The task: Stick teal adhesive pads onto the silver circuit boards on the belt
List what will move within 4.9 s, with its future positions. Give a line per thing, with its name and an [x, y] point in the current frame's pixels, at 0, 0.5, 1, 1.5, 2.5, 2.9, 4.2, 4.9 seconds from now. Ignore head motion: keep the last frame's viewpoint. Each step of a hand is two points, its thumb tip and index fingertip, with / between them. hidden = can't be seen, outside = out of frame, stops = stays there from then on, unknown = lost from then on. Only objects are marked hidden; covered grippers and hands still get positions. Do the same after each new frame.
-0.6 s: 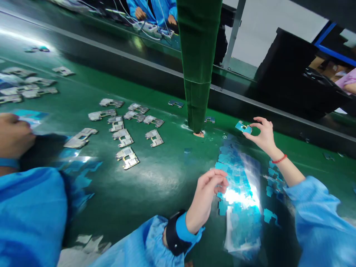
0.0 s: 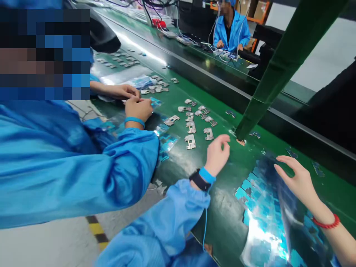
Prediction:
silver circuit board: [209, 133] [210, 138] [252, 185] [264, 204] [253, 177] [256, 190] [257, 216] [267, 213]
clear plastic backing film: hidden [290, 205] [292, 202] [292, 205] outside stops
film strip of teal pads: [313, 230] [313, 230] [313, 230] [313, 230] [313, 227] [326, 224] [295, 224] [299, 206]
teal adhesive pad: hidden hidden hidden hidden [298, 256] [323, 241] hidden [280, 216]
left hand: [228, 146]/[229, 138] [217, 138]/[213, 136] [258, 177]/[257, 179] [270, 202]/[269, 209] [258, 177]/[255, 171] [261, 187]/[261, 188] [265, 214]/[256, 228] [276, 214]/[276, 225]
right hand: [276, 166]/[276, 160] [281, 207]/[283, 204] [307, 212]/[307, 210] [303, 201]/[299, 197] [302, 262]/[307, 235] [322, 252]/[320, 232] [317, 263]/[315, 266] [291, 213]/[289, 206]

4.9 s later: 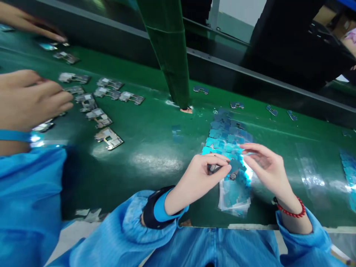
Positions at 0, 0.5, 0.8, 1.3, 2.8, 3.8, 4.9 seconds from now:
silver circuit board: [224, 171] [223, 162] [220, 156] [223, 157] [230, 160] stops
teal adhesive pad: [236, 166] [233, 155] [247, 158] [236, 159] [230, 160] stops
left hand: [232, 168]/[233, 176] [225, 157]/[226, 165] [221, 154]/[223, 145] [222, 152]/[224, 145] [228, 165]/[228, 152] [228, 165]/[229, 152] [228, 159]/[228, 153]
right hand: [244, 160]/[243, 153] [247, 160]/[247, 161] [257, 164]/[255, 163] [246, 159]/[247, 159] [243, 161]/[243, 163] stops

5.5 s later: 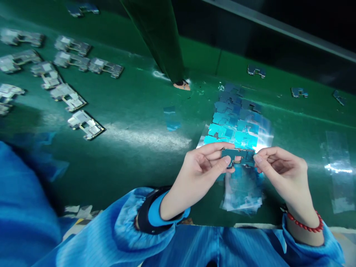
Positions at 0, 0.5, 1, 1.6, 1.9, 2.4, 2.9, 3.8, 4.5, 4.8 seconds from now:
circuit board with teal pad: [256, 71] [256, 71] [256, 71] [256, 71] [256, 71] [256, 71] [256, 71] [256, 71] [290, 84] [296, 86]
teal adhesive pad: [239, 156] [239, 156] [240, 158] [239, 155] [237, 150] [252, 175] [244, 161] [239, 157] hidden hidden
left hand: [238, 156]/[238, 147] [238, 158]/[238, 148] [239, 159]/[239, 149] [236, 156]/[236, 145] [234, 151]/[234, 140] [256, 193]/[243, 181] [253, 175]/[237, 173] [250, 164]/[237, 168] [235, 155]/[235, 152] [236, 157]/[235, 154]
right hand: [254, 159]/[256, 161] [254, 158]/[256, 161] [253, 156]/[253, 153] [253, 160]/[249, 155] [252, 160]/[250, 156] [259, 154]/[254, 155] [252, 161]/[247, 154] [251, 158]/[243, 152] [283, 75]/[286, 70] [295, 82]/[295, 80]

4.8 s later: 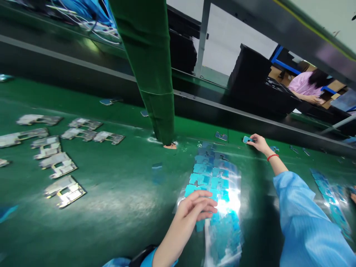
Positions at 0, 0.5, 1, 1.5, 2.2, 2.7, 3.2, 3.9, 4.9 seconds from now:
silver circuit board: [221, 136] [221, 136] [221, 136] [221, 136] [221, 136] [221, 136] [221, 136] hidden [215, 182]
circuit board with teal pad: [248, 140] [215, 192] [211, 199] [206, 196] [202, 189] [204, 187] [206, 186] [222, 138] [222, 138]
left hand: [212, 199]/[212, 198] [215, 192]/[216, 199] [222, 210]/[216, 214] [217, 202]/[220, 211] [213, 196]/[215, 201] [204, 192]/[209, 201] [201, 191]/[209, 198] [201, 188]/[209, 190] [205, 184]/[209, 186]
right hand: [247, 138]/[247, 136] [214, 192]/[209, 184] [207, 188]/[203, 190] [205, 186]/[201, 192] [217, 179]/[211, 187] [218, 183]/[214, 185] [220, 182]/[216, 184] [229, 130]/[230, 128] [221, 191]/[216, 180]

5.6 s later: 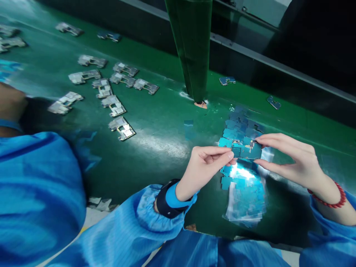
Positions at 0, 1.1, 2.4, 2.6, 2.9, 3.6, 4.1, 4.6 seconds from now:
silver circuit board: [246, 149] [299, 101] [347, 108] stops
circuit board with teal pad: [227, 80] [227, 80] [242, 158] [235, 143] [238, 146] hidden [269, 97] [301, 109]
left hand: [235, 155]/[236, 153] [227, 146]/[231, 145] [233, 148]/[231, 159] [232, 147]/[232, 156] [234, 149]/[234, 154] [224, 142]/[230, 149] [221, 140]/[228, 143] [226, 145]/[232, 149]
right hand: [258, 163]/[255, 143] [299, 111]/[305, 107] [246, 164]/[224, 135] [242, 164]/[234, 127] [243, 155]/[237, 133] [248, 154]/[240, 132] [267, 102]/[270, 96] [255, 169]/[262, 156]

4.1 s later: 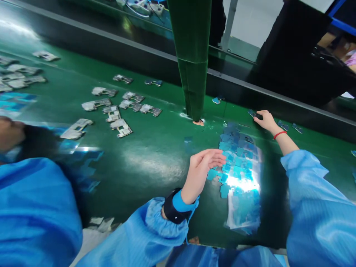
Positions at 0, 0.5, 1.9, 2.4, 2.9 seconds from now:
circuit board with teal pad: [254, 114] [272, 124] stops
film strip of teal pads: hidden [250, 175] [249, 172] [246, 178] [249, 184]
left hand: [218, 151]/[224, 153] [222, 155]/[228, 159] [245, 183]/[246, 185] [245, 178]/[242, 186] [241, 173]/[237, 171]
right hand: [254, 117]/[255, 112] [250, 176]/[255, 164] [265, 170]/[259, 171] [247, 184]/[244, 175] [261, 191]/[259, 195]

